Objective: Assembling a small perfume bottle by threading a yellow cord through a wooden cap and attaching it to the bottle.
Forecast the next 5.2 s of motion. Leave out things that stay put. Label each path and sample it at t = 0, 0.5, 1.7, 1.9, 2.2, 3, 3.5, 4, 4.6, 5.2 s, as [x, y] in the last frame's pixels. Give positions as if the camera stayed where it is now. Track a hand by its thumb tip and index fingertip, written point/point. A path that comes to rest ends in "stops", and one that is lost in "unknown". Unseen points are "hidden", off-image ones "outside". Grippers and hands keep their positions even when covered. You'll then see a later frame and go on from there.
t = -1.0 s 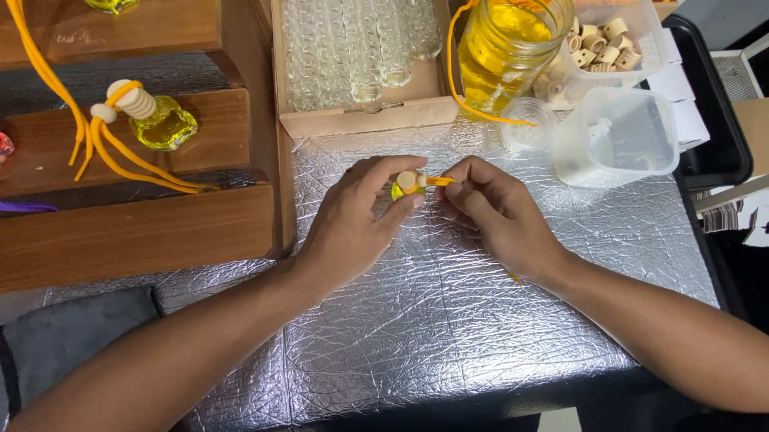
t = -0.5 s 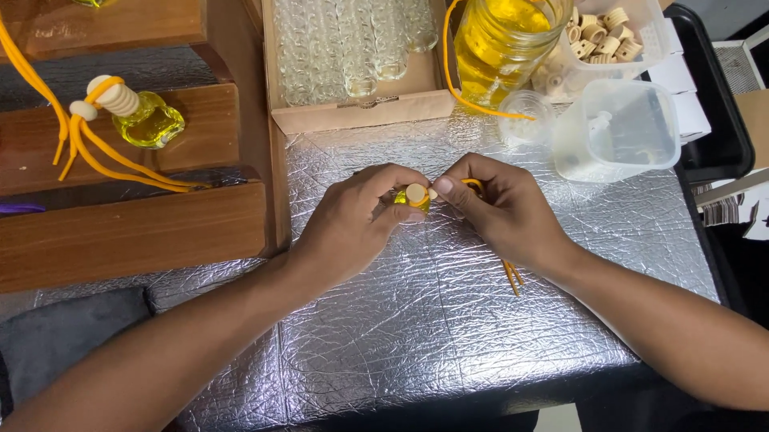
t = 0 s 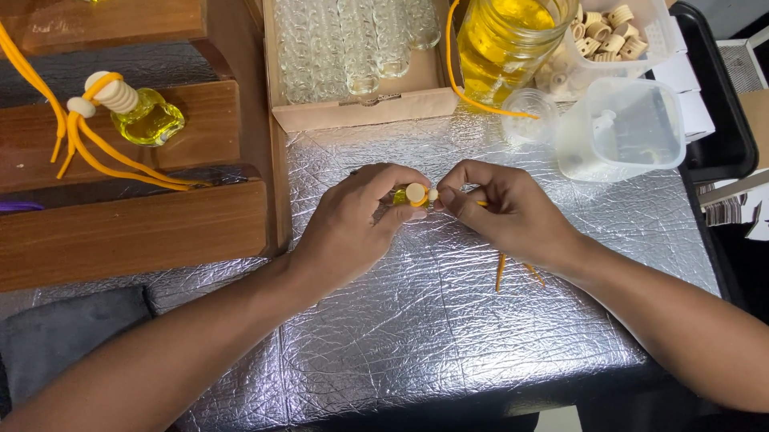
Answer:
small yellow perfume bottle with wooden cap and cord: [413, 196] [411, 193] [433, 193] [430, 186] [433, 179] [429, 191] [428, 190] [429, 187] [430, 178] [438, 170]
left hand: [414, 207]/[423, 184] [413, 205]/[418, 176] [417, 195]/[411, 144] [388, 175]/[404, 148] [417, 203]/[402, 143] [412, 190]/[409, 191] [408, 192]/[408, 198] [410, 191]/[405, 192] [391, 178]/[392, 169] [413, 226]/[419, 216]
right hand: [443, 201]/[437, 208] [439, 203]/[428, 203] [446, 205]/[421, 183] [442, 199]/[430, 174] [444, 194]/[439, 165] [437, 206]/[433, 181] [440, 206]/[434, 180] [439, 203]/[436, 176] [439, 192]/[433, 167] [446, 185]/[446, 156]

